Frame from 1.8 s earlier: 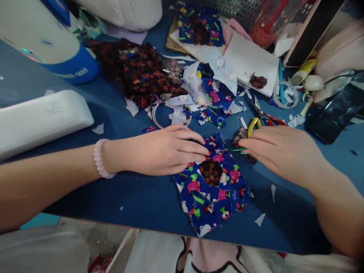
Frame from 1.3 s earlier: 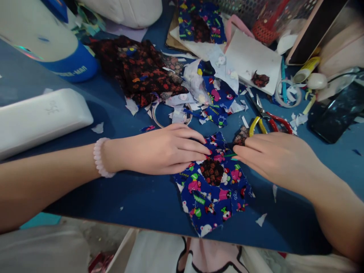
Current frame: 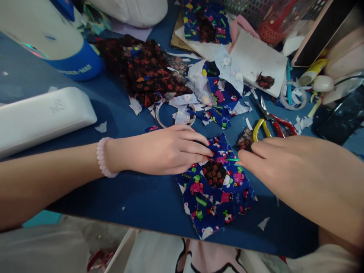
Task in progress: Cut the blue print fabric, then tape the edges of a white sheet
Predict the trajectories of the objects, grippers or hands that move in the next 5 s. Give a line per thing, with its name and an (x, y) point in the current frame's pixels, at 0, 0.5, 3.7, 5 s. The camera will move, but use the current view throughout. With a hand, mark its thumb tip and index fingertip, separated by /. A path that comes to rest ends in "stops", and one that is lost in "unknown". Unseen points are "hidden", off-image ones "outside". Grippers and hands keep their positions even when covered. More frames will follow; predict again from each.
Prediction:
green utility knife: (234, 160) (232, 158) hidden (238, 150)

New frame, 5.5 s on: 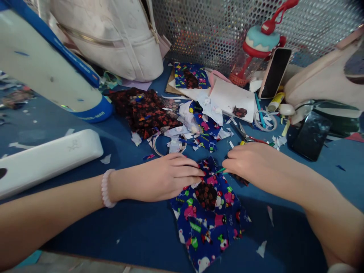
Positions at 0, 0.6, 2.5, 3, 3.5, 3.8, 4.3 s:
green utility knife: (221, 171) (222, 170) (224, 172) (221, 169) (218, 169) (217, 168) (259, 135)
left hand: (186, 186)/(202, 185) (187, 185)/(199, 180) (184, 212)/(197, 183) (186, 186)/(199, 179) stops
right hand: (237, 164)/(238, 176) (238, 164)/(238, 175) (236, 165)/(236, 174) (225, 164)/(236, 169) (226, 161)/(232, 171) (225, 159)/(231, 170) (225, 163)/(232, 173)

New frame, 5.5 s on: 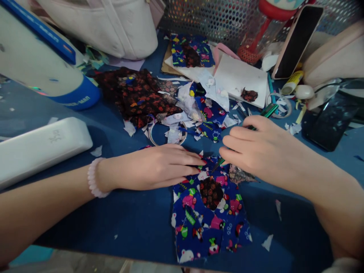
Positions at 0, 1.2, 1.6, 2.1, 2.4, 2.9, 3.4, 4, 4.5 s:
green utility knife: (266, 114) (275, 118) (324, 116) (266, 169) (278, 173) (281, 198) (257, 215) (246, 198) (249, 201)
blue print fabric with dark floral center patch: (210, 208) (210, 208) (211, 209) (212, 208) (218, 195) (220, 190) (214, 185) stops
left hand: (188, 179)/(201, 177) (187, 180)/(203, 177) (177, 212)/(203, 179) (178, 212)/(196, 172) (190, 205)/(194, 165) (193, 199)/(194, 161) (192, 197)/(194, 162) (191, 195)/(195, 164) (190, 194)/(195, 164)
right hand: (230, 148)/(237, 160) (233, 154)/(238, 164) (249, 146)/(246, 157) (246, 141)/(222, 139) (236, 135)/(222, 139) (219, 165)/(227, 179) (219, 175)/(224, 191) (218, 170)/(222, 188) (218, 171)/(226, 191)

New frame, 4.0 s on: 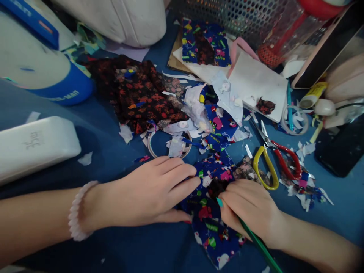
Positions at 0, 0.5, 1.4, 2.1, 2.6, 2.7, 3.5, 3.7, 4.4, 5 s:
green utility knife: (254, 237) (257, 243) (255, 239) (270, 238) (284, 245) (284, 245) (280, 239) (277, 239) (299, 196) (293, 182)
left hand: (189, 217)/(197, 183) (189, 216)/(197, 183) (189, 212)/(197, 182) (191, 212)/(206, 186) (190, 210)/(206, 186) (190, 211)/(206, 186) (190, 211)/(206, 187) (190, 211)/(206, 186) (190, 214)/(207, 190) (190, 213)/(209, 190)
right hand: (224, 196)/(226, 215) (224, 199)/(230, 221) (223, 193)/(227, 213) (226, 190)/(242, 218) (228, 191)/(241, 217) (228, 192)/(239, 216) (226, 186)/(245, 209) (223, 185)/(242, 206) (233, 186)/(233, 188) (233, 176)/(235, 183)

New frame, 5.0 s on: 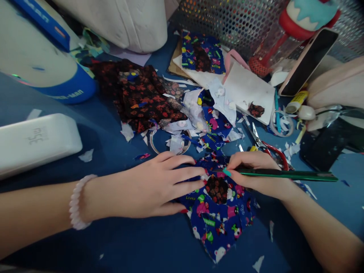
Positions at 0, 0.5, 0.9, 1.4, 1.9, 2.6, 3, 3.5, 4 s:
green utility knife: (279, 174) (280, 169) (280, 169) (285, 179) (288, 174) (289, 164) stops
right hand: (227, 172)/(229, 178) (227, 169)/(233, 176) (227, 170)/(233, 176) (226, 171)/(233, 177) (230, 170)/(238, 176) (234, 167)/(242, 172) stops

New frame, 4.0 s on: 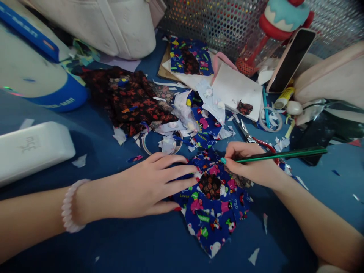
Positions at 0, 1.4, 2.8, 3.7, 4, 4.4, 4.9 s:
green utility knife: (273, 156) (277, 168) (271, 183) (269, 180) (270, 176) (274, 211) (262, 220)
right hand: (225, 162)/(233, 166) (225, 167)/(231, 172) (220, 175)/(222, 180) (220, 176)/(223, 182) (221, 175)/(225, 181) (216, 176)/(222, 187) (214, 180)/(218, 193)

